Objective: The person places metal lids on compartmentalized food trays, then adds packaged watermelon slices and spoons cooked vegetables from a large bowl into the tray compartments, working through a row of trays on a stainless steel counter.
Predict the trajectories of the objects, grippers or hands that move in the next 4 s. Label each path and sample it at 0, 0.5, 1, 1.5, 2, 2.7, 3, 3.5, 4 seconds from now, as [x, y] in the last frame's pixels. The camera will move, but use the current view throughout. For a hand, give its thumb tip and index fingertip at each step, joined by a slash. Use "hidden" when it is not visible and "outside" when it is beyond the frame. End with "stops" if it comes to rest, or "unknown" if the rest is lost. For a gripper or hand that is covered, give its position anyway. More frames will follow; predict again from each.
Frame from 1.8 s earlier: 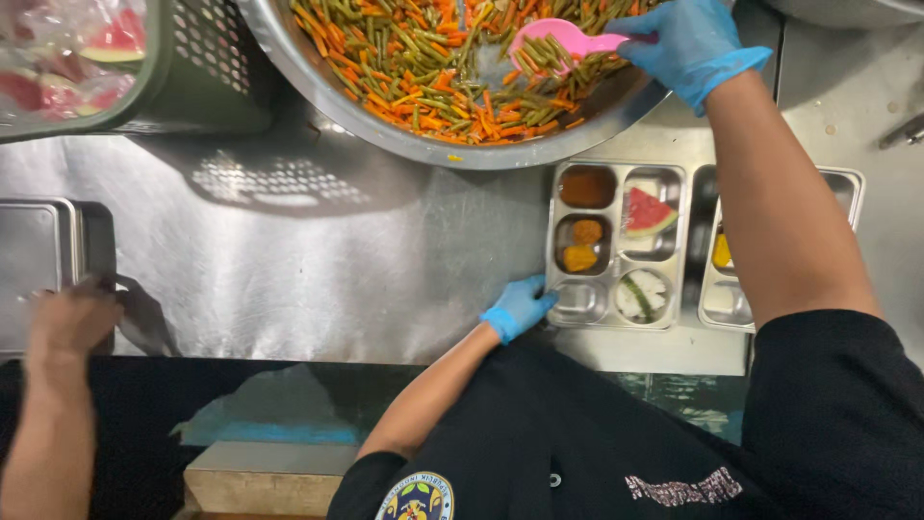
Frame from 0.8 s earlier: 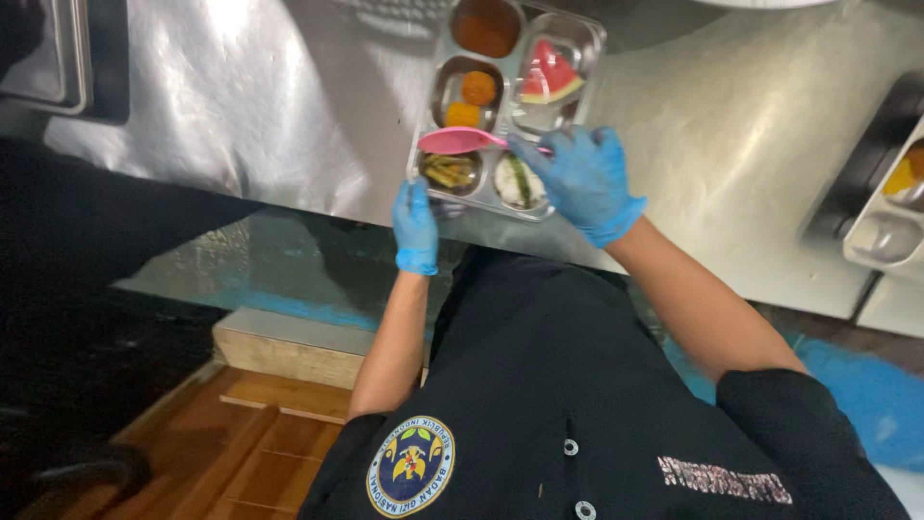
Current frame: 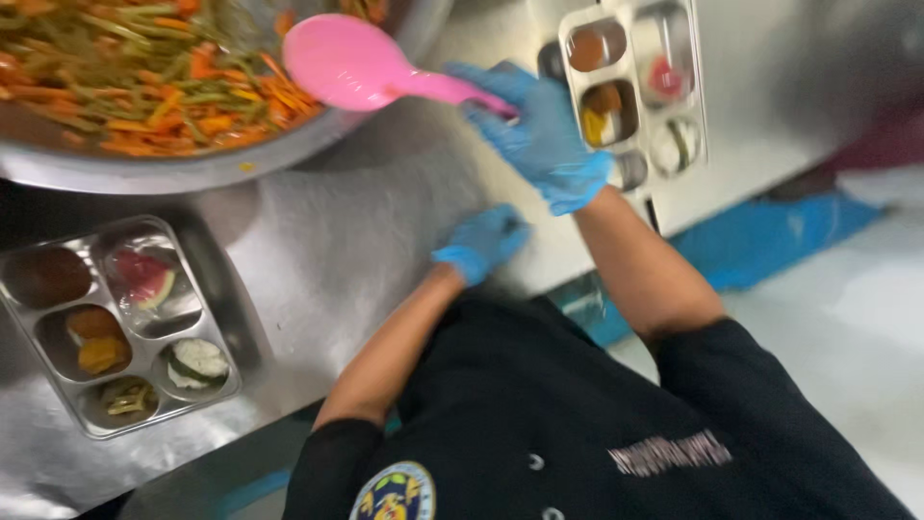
pink plastic serving spoon: [383, 72] [249, 10] [223, 2] [242, 283] [209, 366] [268, 244] [309, 67] [331, 44] outside
steel compartment food tray: [635, 92] [560, 148] [354, 229] [266, 253] [257, 274] [97, 338] outside stops
left hand: [522, 232]/[513, 230] [516, 210]/[516, 209] [364, 314]/[356, 305] [283, 330]/[288, 324] [280, 338]/[293, 336] [125, 411]/[128, 403] [199, 363]/[173, 366] [570, 150]/[573, 149] [543, 86]/[551, 87]
right hand: [474, 117]/[460, 73] outside outside [302, 203]/[259, 206] [297, 307]/[256, 312] [369, 232]/[361, 199] [391, 77]/[375, 42] [404, 64]/[378, 34] outside

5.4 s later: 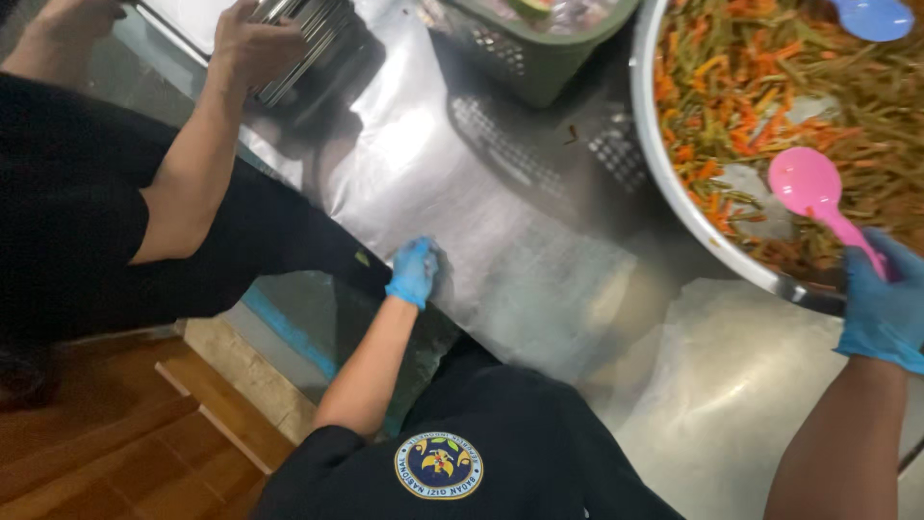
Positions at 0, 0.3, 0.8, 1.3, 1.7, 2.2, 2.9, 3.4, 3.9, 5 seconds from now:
pink plastic serving spoon: [820, 199] [823, 183] [828, 204] [830, 208] [764, 199] [764, 199] [764, 199] [764, 199] [764, 199] outside
left hand: [429, 229]/[432, 232] [365, 189]/[366, 184] [396, 267]/[401, 272] [370, 157]/[383, 168] [534, 297]/[539, 302] [537, 278]/[532, 290] [511, 315]/[510, 321] [509, 277]/[495, 296] [457, 268]/[446, 289] [457, 290]/[452, 295]
right hand: [851, 258]/[867, 244] [844, 240]/[852, 226] [849, 264]/[862, 250] [848, 267]/[867, 255] [836, 278]/[862, 259] [542, 328]/[539, 318] [559, 383]/[558, 371] [616, 408]/[616, 398] [807, 282]/[819, 286] outside

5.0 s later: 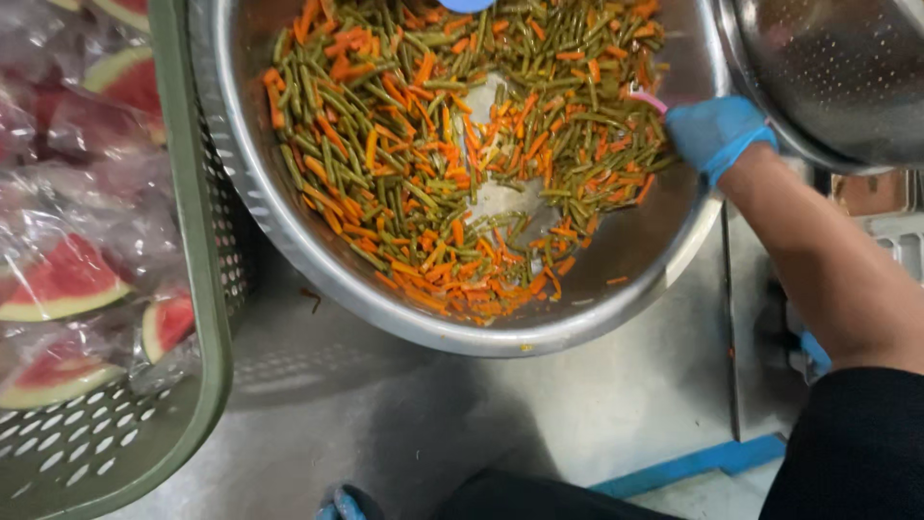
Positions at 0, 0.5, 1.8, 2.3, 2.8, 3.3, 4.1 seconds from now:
pink plastic serving spoon: [647, 100] [646, 42] [584, 272] stops
left hand: [340, 484]/[340, 490] [340, 494]/[343, 514] [330, 480]/[330, 487] outside outside outside outside
right hand: [673, 125]/[686, 130] [674, 69]/[684, 65] [675, 281]/[671, 251] [468, 416]/[467, 414] [495, 357]/[505, 353] [104, 343]/[88, 322] [122, 334]/[75, 258]

